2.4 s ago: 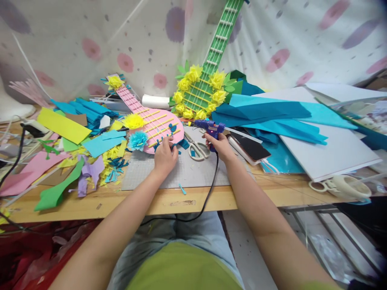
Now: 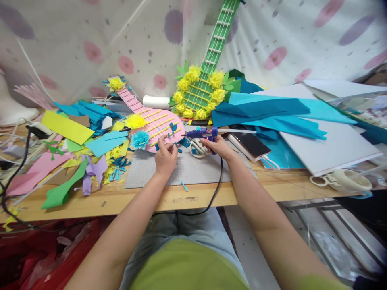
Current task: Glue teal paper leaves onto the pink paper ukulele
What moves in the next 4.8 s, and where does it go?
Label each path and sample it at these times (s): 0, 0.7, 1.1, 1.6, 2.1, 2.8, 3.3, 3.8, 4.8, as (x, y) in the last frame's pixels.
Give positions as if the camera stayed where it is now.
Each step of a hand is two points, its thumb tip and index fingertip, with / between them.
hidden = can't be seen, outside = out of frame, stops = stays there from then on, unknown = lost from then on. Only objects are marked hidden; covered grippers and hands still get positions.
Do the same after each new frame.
small teal paper leaf: (171, 145) (148, 137) (158, 136) (158, 134) (171, 142) (171, 144) (168, 145) (164, 147) (163, 145)
left hand: (174, 146)/(168, 135) (152, 135)/(143, 127) (158, 137)/(147, 125) (153, 135)/(142, 125) (145, 135)/(148, 129) (165, 149)/(169, 145) (161, 146)/(164, 147) (158, 146)/(162, 148) (131, 140)/(136, 137)
right hand: (199, 139)/(204, 145) (205, 137)/(215, 138) (160, 138)/(163, 138) (160, 134)/(164, 136) (171, 142)/(174, 141) (172, 144)/(173, 141) (170, 143)/(168, 139) (167, 144)/(164, 140) (167, 149)/(162, 142)

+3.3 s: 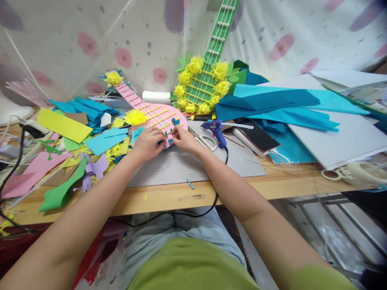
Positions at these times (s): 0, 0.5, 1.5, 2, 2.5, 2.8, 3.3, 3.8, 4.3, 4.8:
small teal paper leaf: hidden hidden hidden hidden hidden hidden (184, 147) (179, 143) (178, 142) (177, 146)
left hand: (163, 142)/(167, 144) (161, 143)/(164, 145) (132, 137)/(137, 133) (135, 141)/(141, 137) (177, 151)/(185, 145) (168, 148)/(174, 141) (155, 145)/(158, 137) (179, 150)/(179, 142) (178, 150)/(174, 144) (178, 152)/(172, 144)
right hand: (173, 139)/(171, 135) (170, 140)/(167, 136) (170, 145)/(165, 138) (177, 130)/(178, 122) (189, 145)/(187, 141) (186, 148)/(181, 143) (189, 148)/(182, 141) (181, 148)/(183, 139) (186, 144)/(185, 136) (183, 147)/(182, 141)

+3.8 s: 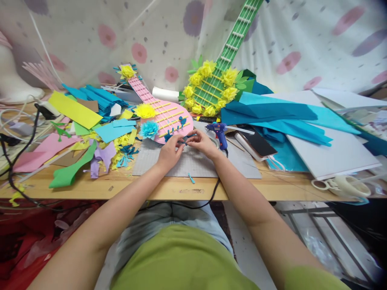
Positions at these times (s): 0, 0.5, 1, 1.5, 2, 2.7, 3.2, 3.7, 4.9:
blue-purple hot glue gun: (219, 130) (219, 130) (219, 130) (219, 130) (219, 128) (201, 132) (195, 135) (193, 135) (196, 134)
small teal paper leaf: (185, 139) (184, 138) (182, 142) (179, 143) (174, 139) (165, 133) stops
left hand: (184, 146)/(185, 139) (183, 145)/(180, 140) (182, 147)/(178, 140) (181, 146)/(180, 143) (179, 139)/(179, 136) (164, 134)/(163, 132) (169, 134)/(160, 130) stops
right hand: (187, 144)/(189, 136) (191, 141)/(191, 134) (188, 144)/(187, 138) (216, 145)/(219, 147) (211, 132)/(215, 135) (193, 137)/(194, 141) (188, 140)/(192, 144) stops

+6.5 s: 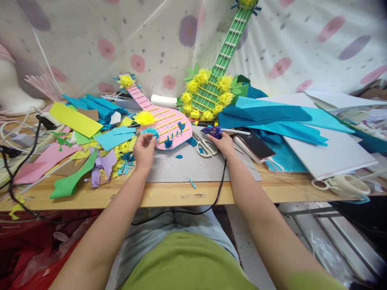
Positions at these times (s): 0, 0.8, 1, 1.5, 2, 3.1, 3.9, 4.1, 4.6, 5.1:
small teal paper leaf: (155, 135) (161, 134) (160, 134) (177, 148) (172, 147) stops
left hand: (156, 137)/(152, 135) (162, 135)/(151, 138) (161, 135)/(151, 138) (148, 132)/(143, 136) (146, 137)/(139, 135) (148, 134)/(141, 135) (148, 134)/(141, 135) (148, 134)/(141, 135) (172, 149)/(165, 130) (169, 149)/(167, 130)
right hand: (208, 136)/(214, 136) (160, 137)/(165, 137) (159, 135)/(163, 136) (177, 147)/(180, 146) (173, 149)/(178, 142) (173, 149)/(176, 142) (173, 146)/(176, 142) (174, 143)/(177, 141) stops

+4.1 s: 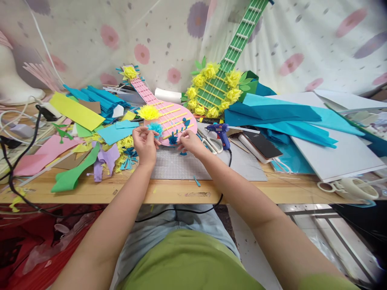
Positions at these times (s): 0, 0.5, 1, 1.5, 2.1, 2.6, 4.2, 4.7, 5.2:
small teal paper leaf: (183, 154) (183, 154) (183, 154) (183, 154) (183, 154) (183, 154) (184, 151) (186, 150) (188, 142)
left hand: (153, 129)/(145, 130) (176, 146)/(170, 126) (173, 145)/(172, 125) (170, 145)/(171, 126) (100, 116)/(97, 117) (160, 137)/(158, 139) (122, 131)/(119, 121) (166, 142)/(164, 146) (187, 146)/(185, 141)
right hand: (179, 139)/(182, 137) (179, 137)/(181, 136) (179, 138)/(181, 136) (181, 138)/(183, 135) (194, 142)/(194, 140) (198, 144)/(197, 143) (185, 154)/(182, 147) (185, 151)/(185, 144) (188, 146)/(190, 138)

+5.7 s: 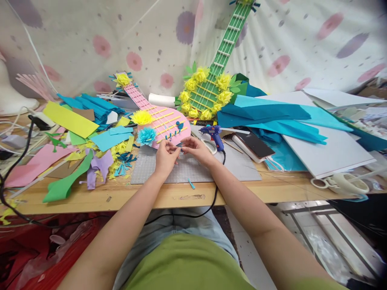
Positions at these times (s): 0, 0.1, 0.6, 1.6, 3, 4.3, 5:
small teal paper leaf: (180, 145) (180, 145) (182, 146) (182, 145) (179, 141) (189, 133) (187, 140)
left hand: (181, 148)/(172, 146) (181, 147)/(172, 146) (179, 146)/(179, 145) (158, 140)/(160, 144) (176, 142)/(173, 135) (181, 132)/(182, 132) (180, 139)/(180, 135)
right hand: (181, 148)/(181, 142) (181, 148)/(182, 142) (182, 147)/(184, 142) (183, 145)/(184, 142) (180, 139)/(182, 138) (189, 131)/(191, 130) (188, 138)/(190, 137)

